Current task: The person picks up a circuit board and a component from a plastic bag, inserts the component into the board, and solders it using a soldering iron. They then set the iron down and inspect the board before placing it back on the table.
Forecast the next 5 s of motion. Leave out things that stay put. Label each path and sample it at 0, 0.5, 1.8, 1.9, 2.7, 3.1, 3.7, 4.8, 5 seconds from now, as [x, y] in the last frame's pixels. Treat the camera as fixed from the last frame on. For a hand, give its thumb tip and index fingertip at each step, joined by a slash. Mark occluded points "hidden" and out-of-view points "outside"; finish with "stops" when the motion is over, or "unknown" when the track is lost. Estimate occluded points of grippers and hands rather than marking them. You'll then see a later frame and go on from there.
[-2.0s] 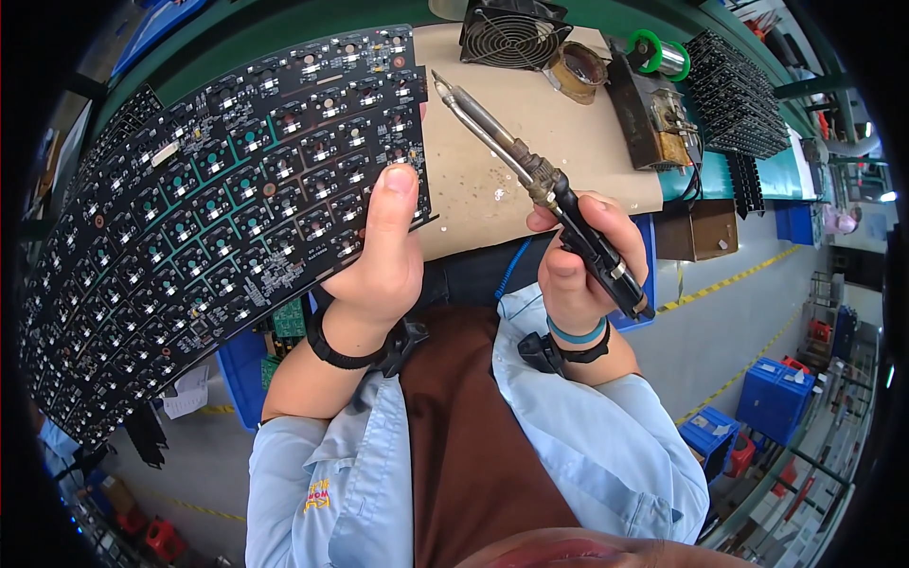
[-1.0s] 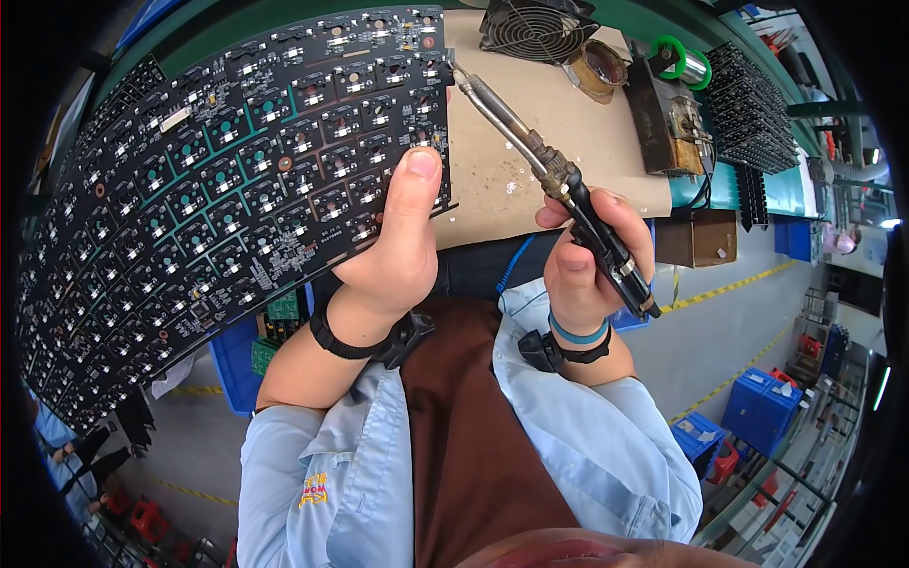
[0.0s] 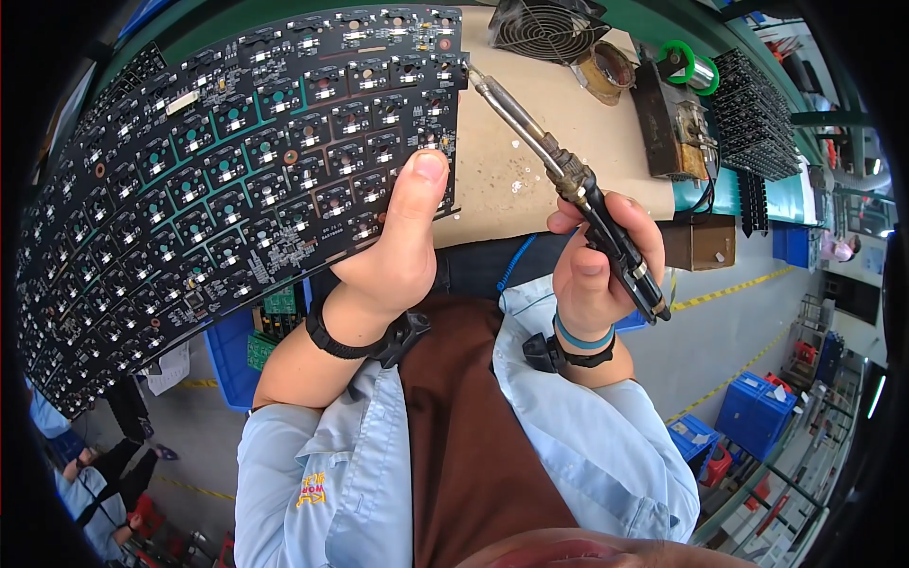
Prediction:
black keyboard circuit board: [224, 185] [214, 194] [207, 195] [207, 195] [197, 207] [167, 206] [128, 179] [180, 193] [179, 200]
soldering iron: [584, 181] [568, 193] [563, 193] [562, 193] [563, 199] [640, 168] [592, 84] [502, 176] [493, 180]
left hand: [430, 156]/[416, 119] [416, 153]/[397, 115] [413, 156]/[388, 111] [413, 155]/[389, 112] [409, 154]/[404, 121] [408, 141]/[415, 115] [278, 100]/[288, 92] [342, 165]/[308, 95] [339, 175]/[301, 103]

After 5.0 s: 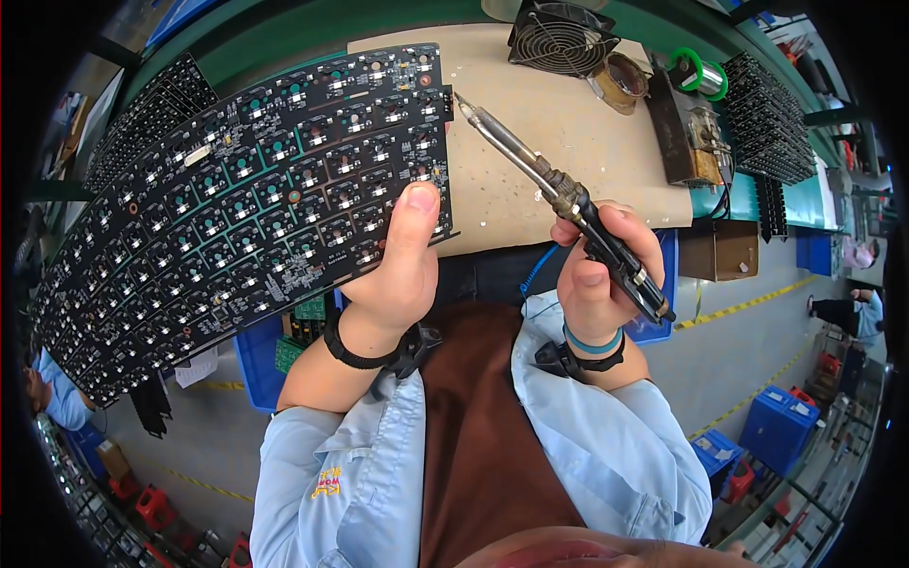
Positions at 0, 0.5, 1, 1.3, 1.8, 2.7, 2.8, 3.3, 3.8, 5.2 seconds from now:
black keyboard circuit board: [241, 213] [233, 211] [234, 213] [233, 210] [233, 206] [232, 205] [233, 205] [234, 205] [235, 199] [237, 246]
soldering iron: [572, 202] [569, 199] [566, 200] [565, 199] [564, 197] [564, 199] [564, 199] [564, 199] [567, 196] [675, 171]
left hand: [421, 192]/[378, 114] [422, 180]/[387, 126] [420, 184]/[387, 131] [417, 188]/[374, 111] [416, 182]/[377, 112] [415, 183]/[378, 113] [419, 179]/[384, 120] [419, 182]/[380, 111] [412, 172]/[378, 105] [275, 346]/[327, 142]
right hand: [574, 282]/[606, 205] [574, 282]/[606, 203] [573, 281]/[603, 204] [576, 277]/[604, 205] [574, 285]/[604, 203] [578, 281]/[608, 207] [580, 280]/[610, 207] [580, 283]/[609, 210] [582, 296]/[610, 208] [665, 177]/[677, 157]

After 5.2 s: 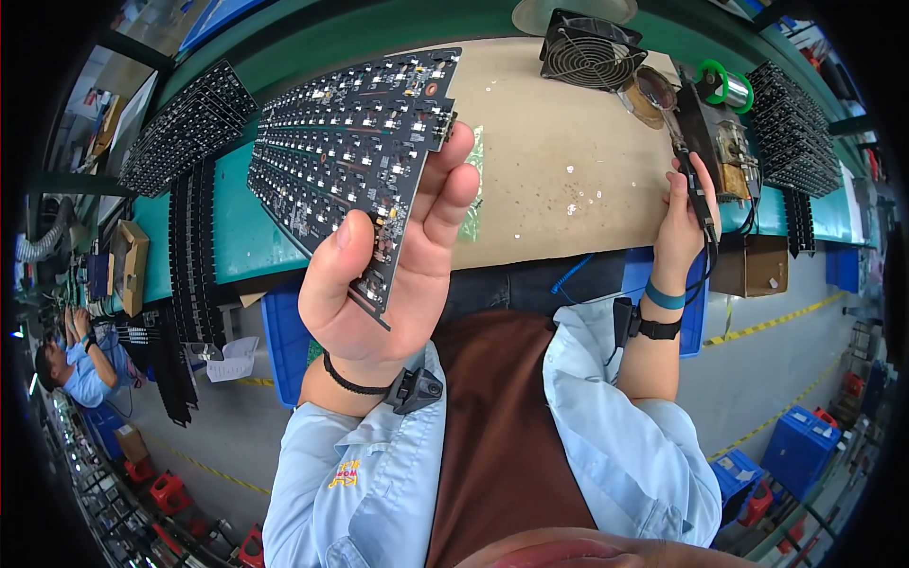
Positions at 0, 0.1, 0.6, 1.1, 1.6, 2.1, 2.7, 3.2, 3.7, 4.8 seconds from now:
black keyboard circuit board: [334, 153] [334, 158] [333, 175] [298, 161] [273, 23] [523, 37] [681, 201] [674, 209] [659, 224] [785, 324]
soldering iron: [686, 163] [687, 166] [704, 148] [701, 128] stops
right hand: [680, 174]/[691, 157] [683, 176]/[694, 159] [714, 180]/[716, 161] [704, 131]/[681, 111] [654, 148]/[617, 107] [560, 188]/[530, 51] [651, 325]/[693, 92] [756, 303]/[751, 111] [794, 286]/[714, 91] [746, 447]/[842, 245]

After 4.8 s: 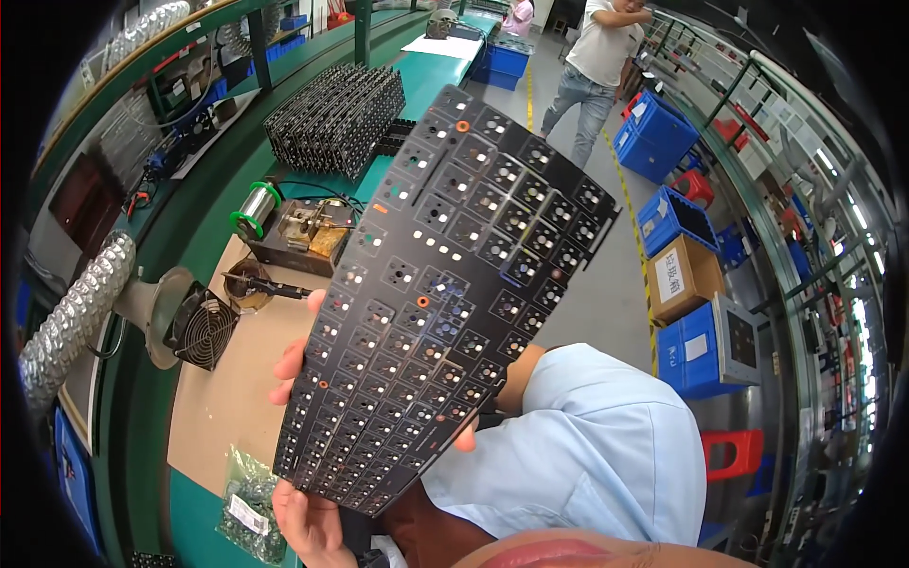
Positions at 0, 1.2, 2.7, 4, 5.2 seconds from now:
black keyboard circuit board: [426, 312] [413, 275] [459, 313] [429, 135] [386, 142]
left hand: [290, 493]/[295, 454] [364, 382]/[352, 358] [333, 378]/[369, 357] [345, 390]/[317, 356] unknown
right hand: [493, 451]/[318, 279] [471, 245]/[446, 225] [487, 210]/[444, 190] [459, 102]/[453, 98] [405, 106]/[403, 105]

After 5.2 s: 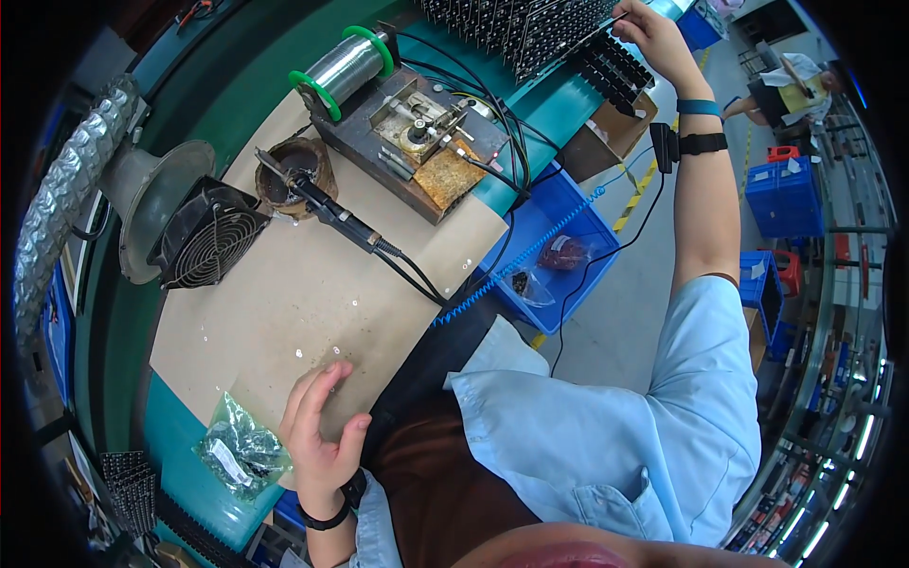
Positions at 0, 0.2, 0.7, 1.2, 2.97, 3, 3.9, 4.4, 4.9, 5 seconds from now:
right hand: [620, 25]/[618, 22] [620, 25]/[617, 20] [643, 23]/[634, 5] [599, 9]/[598, 1] [462, 342]/[446, 332] [440, 358]/[423, 349] [265, 432]/[248, 431] [269, 440]/[258, 439] [259, 443]/[252, 444] [257, 444]/[249, 447]

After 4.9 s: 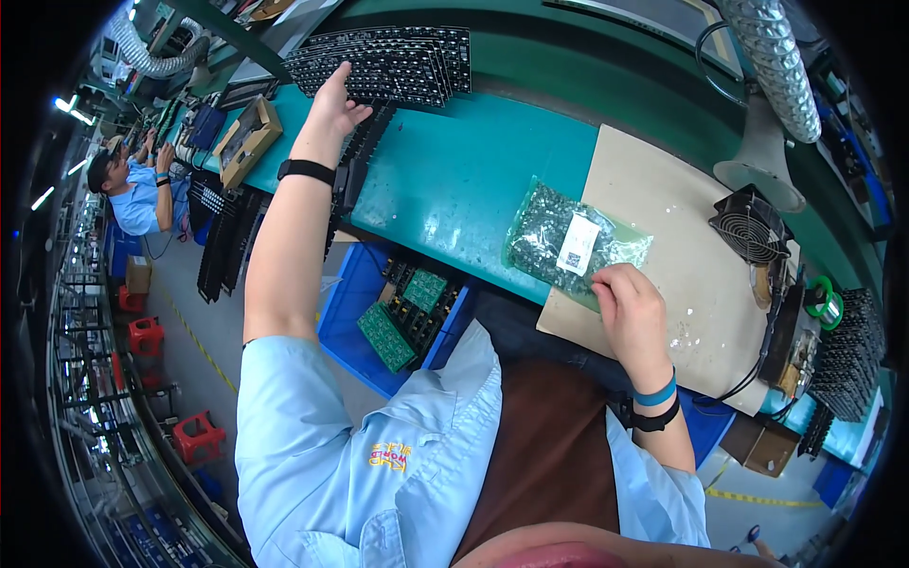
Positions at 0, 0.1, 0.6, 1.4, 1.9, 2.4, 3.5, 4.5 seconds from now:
black keyboard circuit board: [366, 75] [365, 72] [372, 66] [284, 195] [333, 327] [676, 327] [596, 306] [569, 225]
left hand: [348, 60]/[345, 81] [355, 49]/[350, 75] [363, 39]/[366, 57] [211, 153]/[300, 79] [361, 297]/[419, 168] [526, 340]/[552, 303] [491, 242]/[548, 226] [510, 261]/[505, 209]
right hand: [603, 287]/[604, 280] [602, 285]/[602, 278] [599, 289]/[595, 279] [632, 285]/[631, 278] [643, 312]/[642, 305] [687, 343]/[685, 334] [690, 383]/[678, 380] [646, 291]/[630, 277]

